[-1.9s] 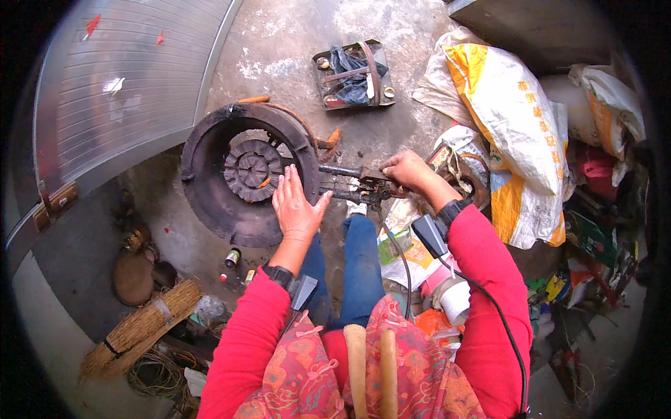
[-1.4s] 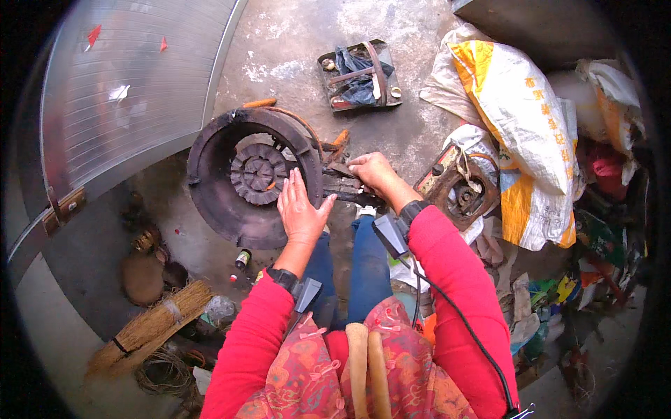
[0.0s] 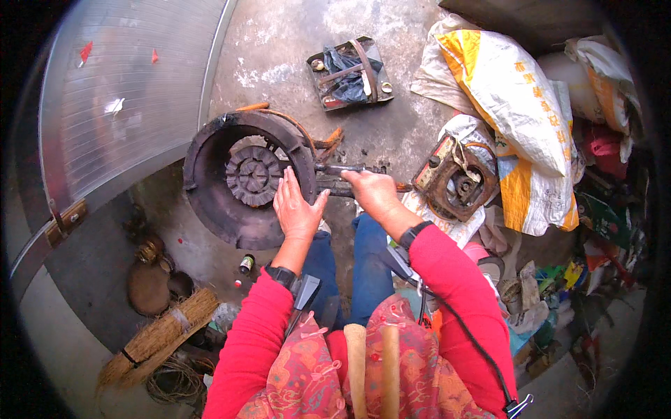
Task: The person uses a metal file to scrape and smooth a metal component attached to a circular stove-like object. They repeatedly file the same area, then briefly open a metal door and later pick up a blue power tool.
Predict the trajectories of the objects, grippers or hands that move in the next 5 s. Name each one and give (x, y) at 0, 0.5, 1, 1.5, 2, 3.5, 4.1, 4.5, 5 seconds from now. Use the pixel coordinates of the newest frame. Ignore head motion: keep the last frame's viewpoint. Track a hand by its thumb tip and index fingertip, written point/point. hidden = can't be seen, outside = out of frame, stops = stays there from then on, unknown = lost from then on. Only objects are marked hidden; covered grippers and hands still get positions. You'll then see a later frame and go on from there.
flat metal file: (333, 171) (332, 177) (326, 177) (341, 180) (387, 173) (439, 204) (402, 122) (410, 131) (386, 196)
right hand: (355, 183)/(346, 176) (355, 188)/(347, 180) (346, 185)/(337, 174) (360, 188)/(352, 179) (400, 176)/(394, 172) (451, 217)/(443, 203) (419, 135)/(418, 125) (425, 142)/(415, 130) (394, 210)/(393, 198)

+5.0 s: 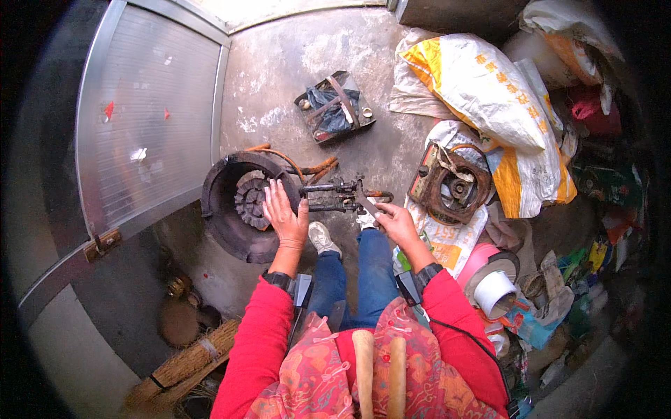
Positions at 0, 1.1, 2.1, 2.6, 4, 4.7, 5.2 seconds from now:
flat metal file: (367, 204) (329, 187) (342, 180) (341, 193) (368, 186) (369, 192) (373, 191)
right hand: (375, 215)/(374, 205) (340, 190)/(338, 187) (360, 184)/(352, 177) (361, 194)/(352, 192) (381, 188)/(374, 185) (381, 194)/(373, 190) (386, 194)/(380, 186)

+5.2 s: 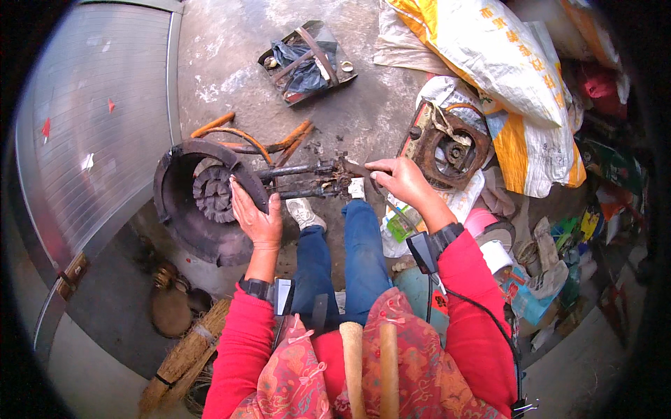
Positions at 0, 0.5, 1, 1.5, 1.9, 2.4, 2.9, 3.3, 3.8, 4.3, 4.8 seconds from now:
right hand: (376, 174)/(368, 164) (377, 167)/(368, 159) (375, 174)/(365, 171) (375, 173)/(366, 166) (374, 187)/(371, 182) (382, 179)/(376, 175) (381, 180)/(378, 179) (380, 182)/(378, 180) (374, 193)/(370, 186) (381, 192)/(377, 184) (370, 194)/(366, 186)

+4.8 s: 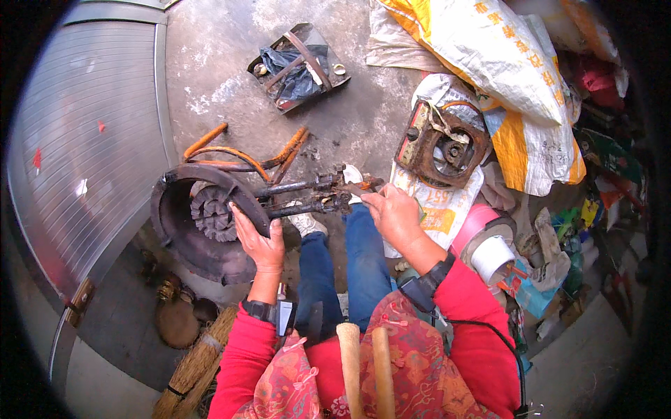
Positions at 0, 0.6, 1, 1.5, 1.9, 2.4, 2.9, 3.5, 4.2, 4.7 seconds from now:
flat metal file: (354, 191) (353, 188) (356, 190) (351, 188) (352, 181) (361, 188) (365, 178) stops
right hand: (371, 207)/(366, 199) (366, 202)/(364, 195) (372, 201)/(370, 193) (368, 200)/(365, 193) (366, 190)/(368, 187) (374, 190)/(377, 186) (368, 187)/(378, 176) (366, 188)/(382, 185) (368, 180)/(380, 181) (365, 178)/(379, 187)

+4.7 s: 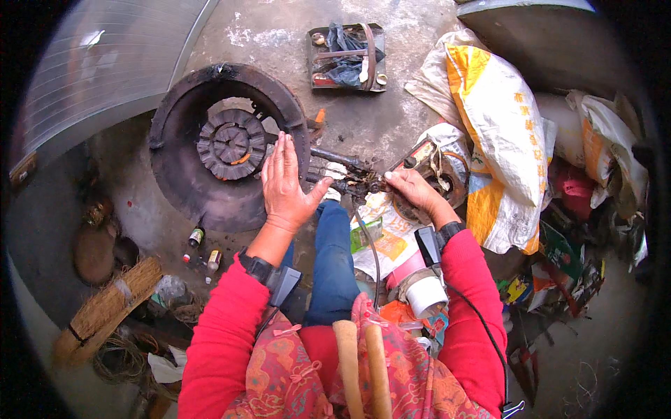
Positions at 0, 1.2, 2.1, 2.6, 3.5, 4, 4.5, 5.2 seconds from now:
flat metal file: (382, 178) (390, 187) (434, 260) (424, 240) (341, 290) (337, 271) (326, 285) (248, 291)
left hand: (330, 178)/(287, 135) (318, 173)/(280, 135) (129, 282)/(139, 274) (142, 300)/(138, 291) (99, 266)/(99, 261) (43, 247)/(39, 229) unknown
right hand: (388, 178)/(392, 192) (393, 195)/(397, 202) (427, 269)/(422, 269) (419, 252)/(414, 254) (338, 301)/(339, 296) (329, 280)/(329, 285) (317, 292)/(314, 294) (249, 294)/(249, 298)

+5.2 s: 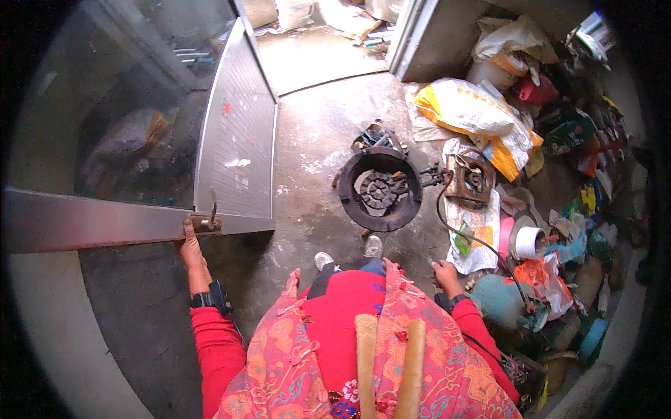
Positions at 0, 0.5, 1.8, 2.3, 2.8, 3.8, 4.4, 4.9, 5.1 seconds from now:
flat metal file: (431, 261) (425, 252) (390, 203) (396, 197) (370, 160) (405, 87) (373, 117) (314, 134) (304, 135)
metal door with glass pane: (201, 124) (198, 123) (203, 106) stops
left hand: (189, 221)/(187, 224) (183, 219)/(180, 220) (236, 152)/(231, 154) (218, 141)/(220, 156) (233, 131)/(236, 144) (269, 58)/(269, 61) (339, 9)/(334, 16) (404, 37)/(400, 41) (415, 51)/(411, 53)
right hand: (432, 261)/(434, 268) (423, 255)/(425, 259) (387, 209)/(386, 207) (395, 201)/(390, 206) (372, 162)/(370, 171) (404, 90)/(401, 94) (370, 112)/(371, 119) (314, 131)/(308, 132) (303, 131)/(300, 130)

